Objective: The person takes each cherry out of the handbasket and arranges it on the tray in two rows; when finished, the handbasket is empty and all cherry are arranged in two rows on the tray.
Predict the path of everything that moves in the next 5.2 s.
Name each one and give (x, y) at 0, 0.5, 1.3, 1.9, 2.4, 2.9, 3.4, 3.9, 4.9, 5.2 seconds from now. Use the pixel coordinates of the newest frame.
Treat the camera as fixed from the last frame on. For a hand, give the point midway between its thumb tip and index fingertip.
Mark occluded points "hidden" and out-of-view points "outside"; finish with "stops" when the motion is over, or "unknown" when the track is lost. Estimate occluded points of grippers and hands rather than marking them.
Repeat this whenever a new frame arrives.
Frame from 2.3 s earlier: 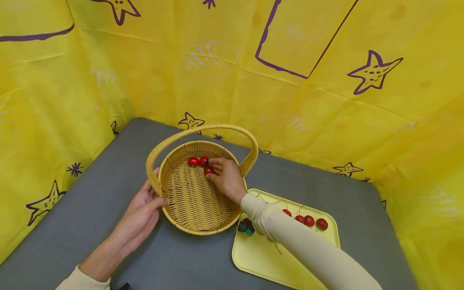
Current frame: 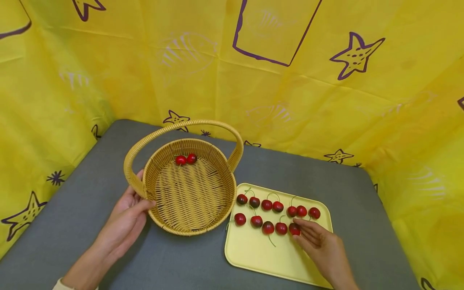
red cherry: (191, 159) (191, 159) (191, 159) (191, 159) (191, 159) (189, 160) (188, 163) (193, 160) (290, 201) (308, 217)
red cherry: (181, 160) (181, 160) (181, 160) (181, 160) (181, 160) (181, 160) (181, 160) (191, 168) (193, 172) (193, 172)
right hand: (292, 232) (291, 232) (207, 175) (186, 156) (187, 159) (185, 160) (184, 163) (188, 160) (290, 205) (308, 221)

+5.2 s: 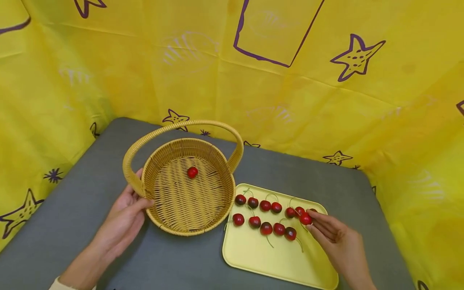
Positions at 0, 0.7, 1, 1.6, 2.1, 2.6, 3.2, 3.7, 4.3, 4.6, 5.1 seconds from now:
red cherry: (306, 218) (306, 233) (304, 234) stops
red cherry: (192, 172) (192, 172) (192, 172) (192, 172) (192, 172) (192, 172) (191, 172) (190, 172) (184, 176) (183, 175) (241, 191)
right hand: (306, 222) (305, 237) (303, 239) (300, 228) (214, 184) (187, 167) (185, 170) (184, 171) (179, 175) (179, 176) (238, 193)

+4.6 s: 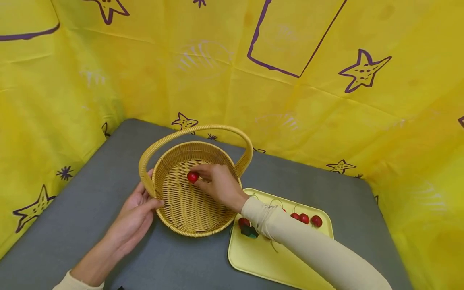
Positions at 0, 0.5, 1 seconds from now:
red cherry: (193, 176) (250, 194) (317, 224)
right hand: (189, 177) (247, 196) (316, 227)

